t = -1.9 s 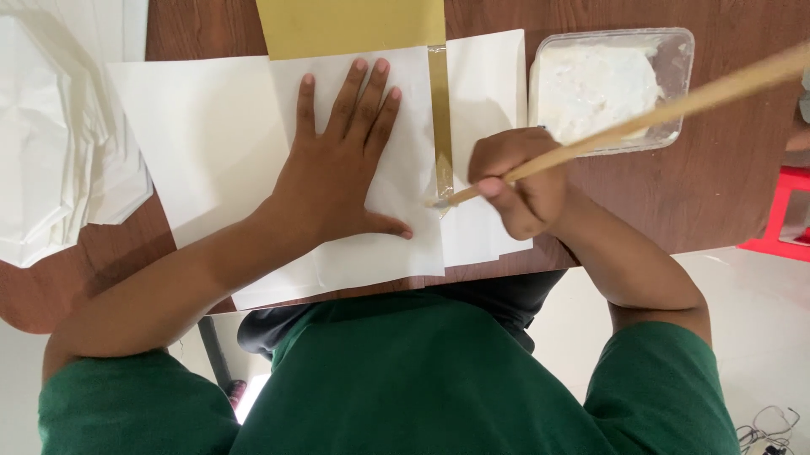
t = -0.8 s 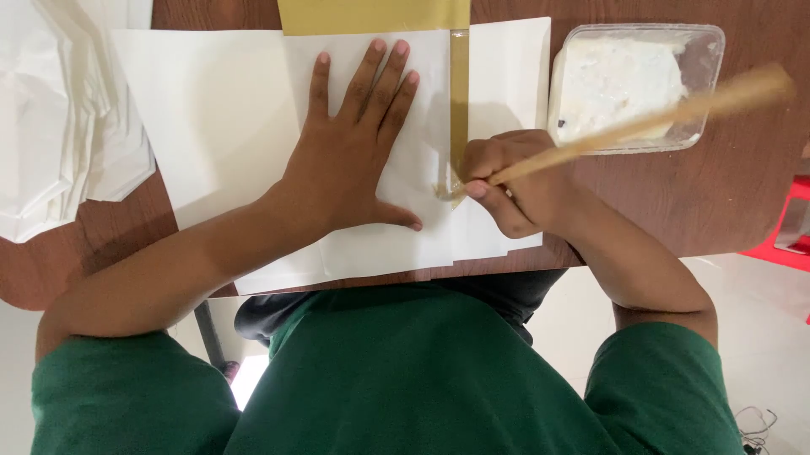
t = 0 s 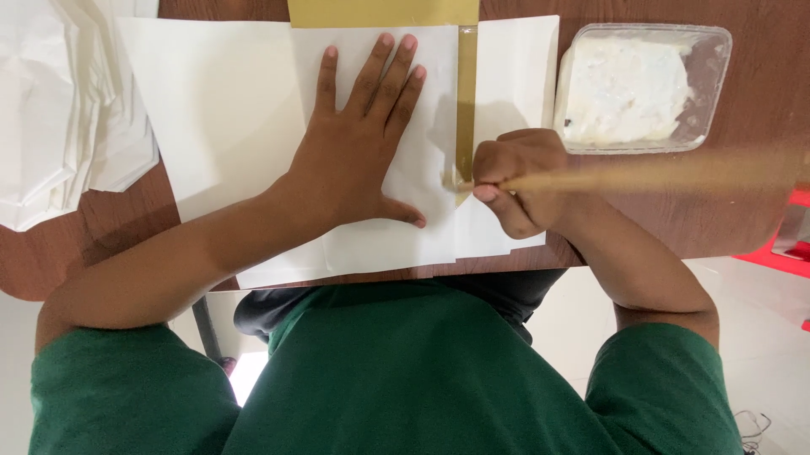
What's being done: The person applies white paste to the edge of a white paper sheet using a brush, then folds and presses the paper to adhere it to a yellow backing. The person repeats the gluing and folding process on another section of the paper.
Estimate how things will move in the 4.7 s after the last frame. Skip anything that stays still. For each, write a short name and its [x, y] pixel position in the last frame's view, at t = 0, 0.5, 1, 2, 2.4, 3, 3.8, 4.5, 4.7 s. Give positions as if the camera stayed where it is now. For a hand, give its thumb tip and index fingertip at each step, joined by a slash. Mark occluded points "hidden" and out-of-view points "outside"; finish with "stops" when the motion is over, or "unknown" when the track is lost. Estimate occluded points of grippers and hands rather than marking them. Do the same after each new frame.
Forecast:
long wooden brush: [633, 177] [632, 157] [605, 206] [558, 98] [638, 156] [638, 173] [552, 113] [654, 130] [545, 112]
right hand: [481, 183]/[492, 187] [477, 178]/[487, 185] [483, 177]/[513, 191] [474, 183]/[477, 191] [482, 170]/[491, 178] [482, 172]/[486, 182] [485, 177]/[483, 187] [510, 164]/[523, 182] [463, 186]/[463, 197]

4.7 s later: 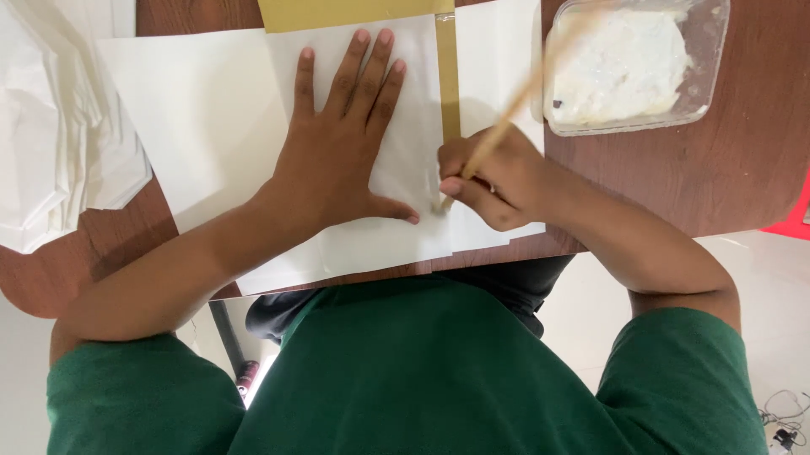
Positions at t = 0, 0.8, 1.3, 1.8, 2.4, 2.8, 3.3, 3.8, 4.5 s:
long wooden brush: [521, 99] [614, 151] [578, 150] [557, 357] [569, 357] [608, 335] [656, 290] [806, 195] outside
clear plastic paste tub: [634, 66] [634, 66] [634, 66] [634, 66] [634, 66] [634, 66] [634, 66] [634, 66] [628, 50]
left hand: [420, 222]/[401, 60] [416, 221]/[400, 59] [414, 219]/[399, 58] [412, 218]/[395, 64] [414, 215]/[393, 64] [413, 218]/[392, 68] [423, 210]/[402, 55] [494, 125]/[486, 24] [553, 146]/outside
right hand: [444, 182]/[448, 192] [466, 107]/[473, 111] [484, 88]/[475, 82] [472, 285]/[478, 271] [486, 283]/[479, 265] [489, 274]/[490, 271] [542, 264]/[534, 256] outside/[768, 166] [667, 74]/[649, 84]

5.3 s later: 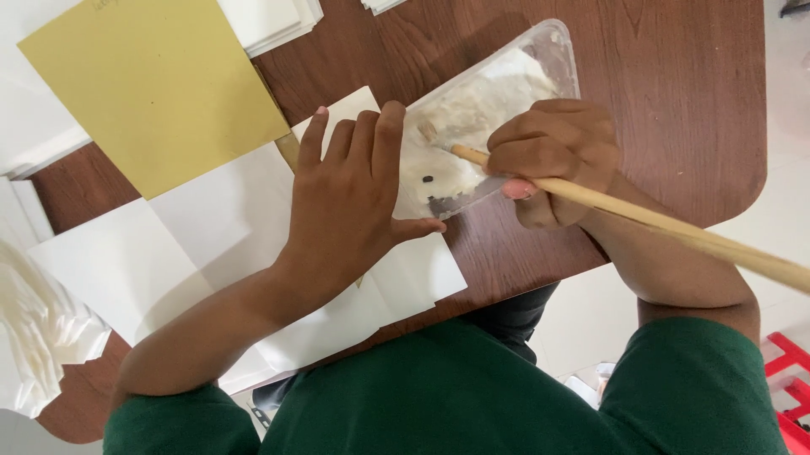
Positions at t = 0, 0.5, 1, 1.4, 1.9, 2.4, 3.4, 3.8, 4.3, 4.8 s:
long wooden brush: [620, 210] [631, 245] [651, 182] [669, 102] [639, 49] [581, 228] [479, 428] [489, 441] [482, 417] [490, 441]
left hand: [452, 230]/[393, 112] [445, 230]/[396, 117] [448, 234]/[395, 115] [448, 234]/[393, 117] [450, 235]/[381, 99] unknown
right hand: [514, 181]/[494, 167] [530, 206]/[517, 178] [576, 177]/[555, 159] [587, 113]/[583, 128] outside/[662, 29] [647, 221]/[628, 232] [408, 390]/[403, 353] [425, 409]/[417, 373] [439, 404]/[427, 371] [420, 403]/[420, 361]

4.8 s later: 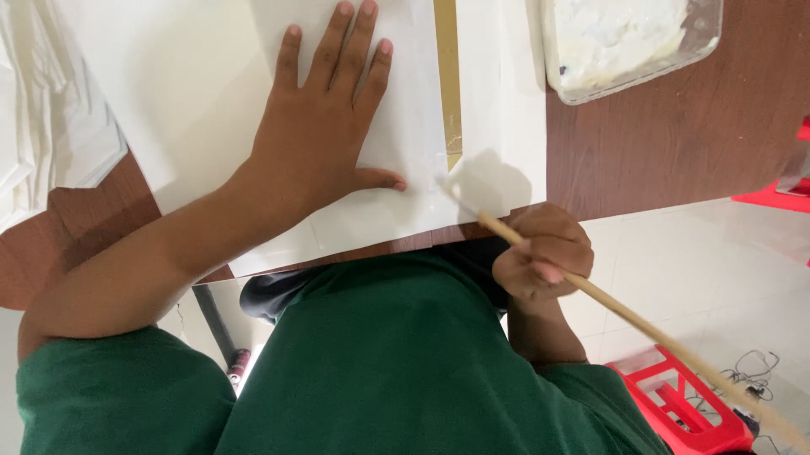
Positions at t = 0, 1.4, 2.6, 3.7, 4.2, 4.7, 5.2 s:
long wooden brush: [620, 310] [648, 203] [624, 170] [644, 36] [633, 1] outside outside
folded white paper sheet: [377, 114] [374, 117] [375, 123] [413, 121] [413, 121] [413, 121] [386, 119]
left hand: [406, 185]/[386, 40] [404, 187]/[379, 30] [416, 170]/[381, 30] outside outside [449, 52]/outside [411, 129]/[403, 14]
right hand: [549, 271]/[522, 248] [548, 191]/[521, 191] [601, 150]/[588, 137] [787, 68]/[776, 75] [770, 46]/[769, 51] [680, 118]/[668, 123] [494, 120]/[516, 80]

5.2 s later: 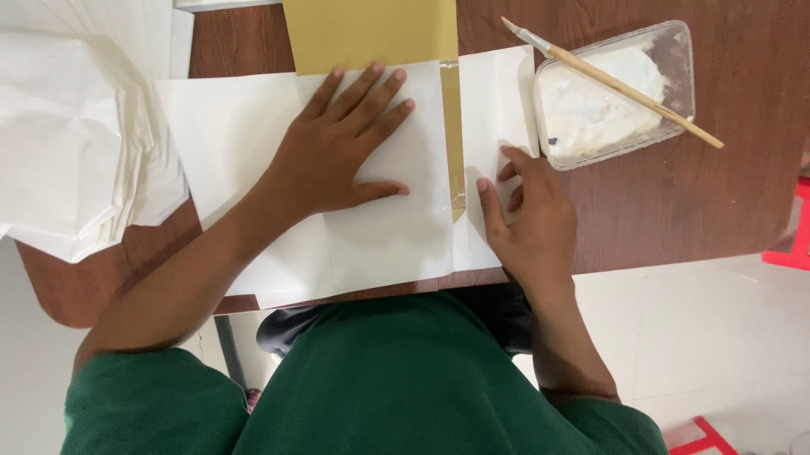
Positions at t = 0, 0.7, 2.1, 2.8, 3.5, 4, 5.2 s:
folded white paper sheet: [392, 179] [383, 180] [385, 170] [384, 172] [379, 170] stops
left hand: [413, 188]/[409, 100] [406, 183]/[405, 96] [414, 170]/[405, 83] stops
right hand: [484, 183]/[503, 151] [454, 132]/[469, 147] [469, 117]/[474, 130] [472, 130]/[477, 140] [454, 118]/[462, 135] [435, 116]/[442, 129] [428, 117]/[441, 132]

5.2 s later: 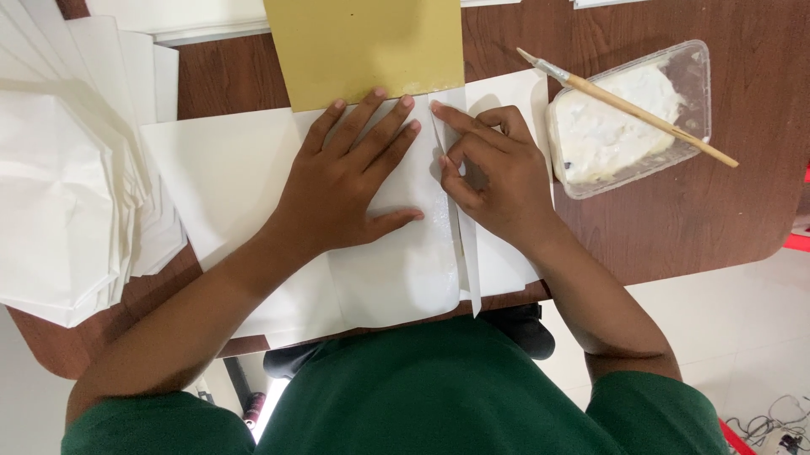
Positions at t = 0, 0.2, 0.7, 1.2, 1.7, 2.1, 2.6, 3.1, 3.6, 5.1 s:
folded white paper sheet: [390, 209] [391, 210] [398, 209] [395, 211] [398, 209] [390, 205] [392, 209] [388, 213] [387, 212] [405, 215]
left hand: [429, 208]/[416, 125] [431, 210]/[417, 126] [438, 216]/[415, 127] [463, 279]/[432, 168] [452, 244]/[428, 160] [446, 239]/[423, 148] [437, 209]/[411, 126] [428, 200]/[404, 108] [427, 200]/[404, 108] [404, 323]/[412, 277]
right hand: [443, 154]/[458, 171] [437, 159]/[450, 171] [475, 301]/[494, 245] [482, 279]/[497, 280] [472, 286]/[483, 292] [460, 283]/[467, 291] [518, 274]/[505, 251] [438, 185]/[440, 114] [428, 244]/[428, 141] [522, 270]/[509, 259]

